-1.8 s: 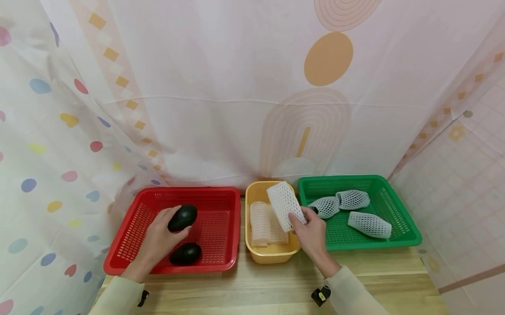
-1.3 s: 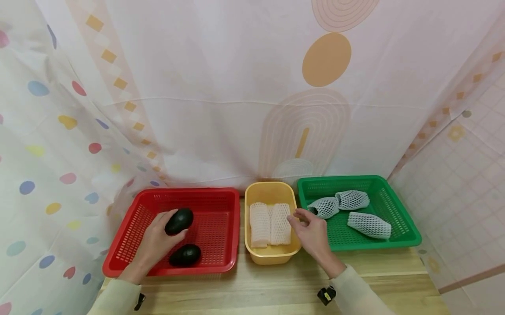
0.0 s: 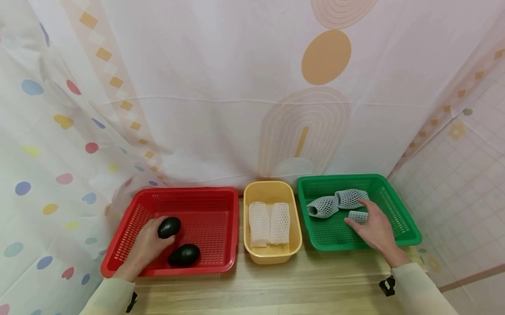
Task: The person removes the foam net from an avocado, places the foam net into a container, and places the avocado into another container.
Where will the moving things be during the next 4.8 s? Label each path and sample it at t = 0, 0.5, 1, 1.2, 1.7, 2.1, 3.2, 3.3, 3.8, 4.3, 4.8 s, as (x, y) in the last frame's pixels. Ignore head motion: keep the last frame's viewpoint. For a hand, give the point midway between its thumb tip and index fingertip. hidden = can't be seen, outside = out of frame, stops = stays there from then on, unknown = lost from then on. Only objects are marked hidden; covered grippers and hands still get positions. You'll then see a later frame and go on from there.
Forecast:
dark green avocado: (169, 227) (167, 229) (168, 231) (168, 232) (165, 232) (164, 233) (159, 223) stops
dark green avocado: (363, 219) (366, 220) (367, 221) (367, 222) (366, 220) (366, 215) (366, 208) (365, 208) (355, 214) (338, 228) (315, 248)
white foam net: (361, 218) (363, 219) (363, 220) (363, 221) (362, 219) (362, 214) (362, 207) (361, 207) (350, 212) (333, 226) (311, 247)
left hand: (161, 226) (160, 229) (159, 231) (160, 232) (158, 232) (158, 231) (163, 216) (165, 215) (183, 219) (198, 231) (214, 245)
right hand: (340, 208) (346, 213) (352, 220) (354, 221) (355, 220) (353, 215) (350, 208) (349, 208) (337, 212) (320, 227) (298, 246)

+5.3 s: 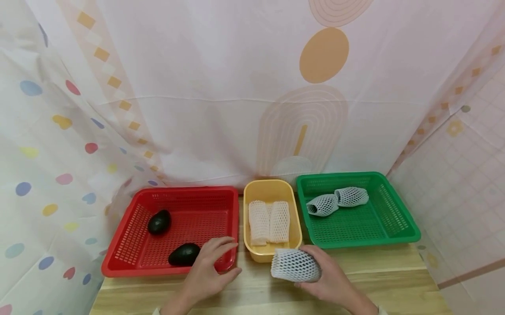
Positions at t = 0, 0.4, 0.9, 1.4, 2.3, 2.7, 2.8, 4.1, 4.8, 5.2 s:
dark green avocado: (300, 266) (293, 278) (286, 282) (281, 283) (278, 283) (274, 283) (273, 283) (269, 285) (263, 282) (261, 282)
white foam net: (296, 265) (288, 277) (282, 282) (278, 283) (281, 283) (280, 283) (280, 283) (279, 285) (282, 282) (287, 281)
left hand: (229, 256) (244, 275) (249, 280) (250, 279) (255, 278) stops
right hand: (285, 264) (278, 274) (272, 279) (266, 280) (273, 280) (273, 280) (273, 280) (274, 283) (278, 282) (284, 281)

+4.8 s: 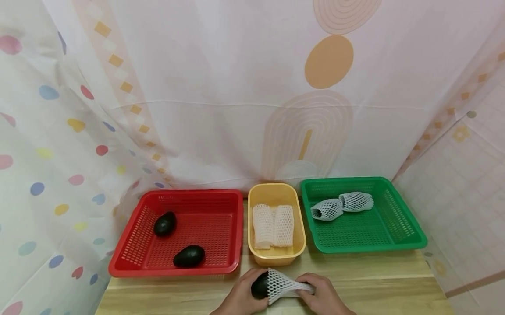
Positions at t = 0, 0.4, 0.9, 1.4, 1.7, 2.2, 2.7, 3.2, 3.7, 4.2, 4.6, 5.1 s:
dark green avocado: (267, 285) (264, 285) (260, 286) (254, 280) (247, 273) (230, 254) (223, 244) (218, 238) (218, 237) (220, 239) stops
white foam net: (286, 285) (291, 285) (297, 284) (301, 278) (303, 271) (302, 252) (298, 235) (294, 221) (286, 214) (279, 213) (271, 219) (271, 219)
left hand: (258, 283) (257, 284) (254, 284) (246, 278) (239, 271) (222, 253) (216, 241) (211, 235) (210, 234) (211, 237) stops
right hand: (281, 285) (288, 284) (295, 283) (301, 278) (304, 270) (301, 253) (293, 239) (290, 226) (283, 217) (276, 214) (270, 215) (280, 212)

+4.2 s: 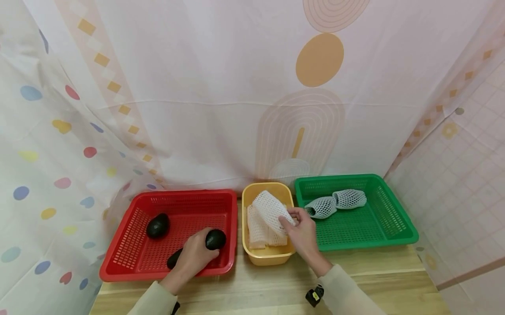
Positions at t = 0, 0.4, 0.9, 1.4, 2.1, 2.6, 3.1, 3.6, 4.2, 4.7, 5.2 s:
right hand: (271, 213) (265, 215) (275, 211) (293, 204) (305, 201) (307, 203) (307, 209) (309, 212) (308, 208) (311, 204) (316, 203)

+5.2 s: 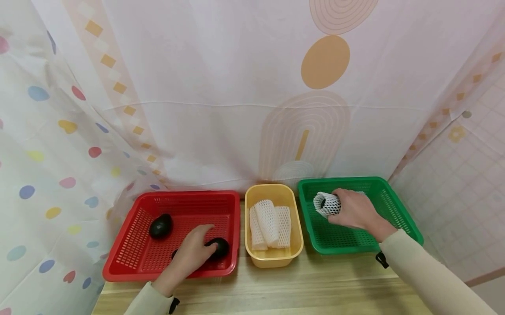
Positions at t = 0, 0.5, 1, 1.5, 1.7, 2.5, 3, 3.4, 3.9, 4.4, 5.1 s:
dark green avocado: (330, 204) (332, 212) (325, 228) (314, 249) (310, 253) (298, 275) (289, 284) (284, 285) (281, 285) (283, 285) (277, 287)
white foam net: (327, 204) (330, 212) (323, 227) (312, 248) (308, 252) (296, 274) (287, 283) (281, 284) (278, 284) (282, 285) (281, 287)
left hand: (205, 234) (209, 234) (216, 240) (226, 250) (229, 254) (241, 269) (249, 281) (255, 288) (256, 285) (259, 283) (259, 287)
right hand: (319, 205) (320, 213) (310, 226) (300, 246) (297, 251) (284, 271) (276, 280) (271, 281) (266, 282) (275, 282) (273, 284)

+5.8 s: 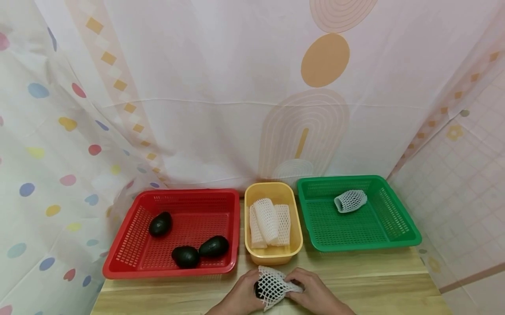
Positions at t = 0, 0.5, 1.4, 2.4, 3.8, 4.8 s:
dark green avocado: (270, 288) (265, 287) (256, 286) (220, 254) (163, 236) (158, 237)
white foam net: (276, 287) (280, 285) (292, 280) (297, 253) (289, 207) (282, 208)
left hand: (257, 289) (256, 285) (251, 285) (211, 253) (156, 236) (149, 238)
right hand: (271, 287) (280, 283) (291, 278) (299, 256) (285, 215) (279, 211)

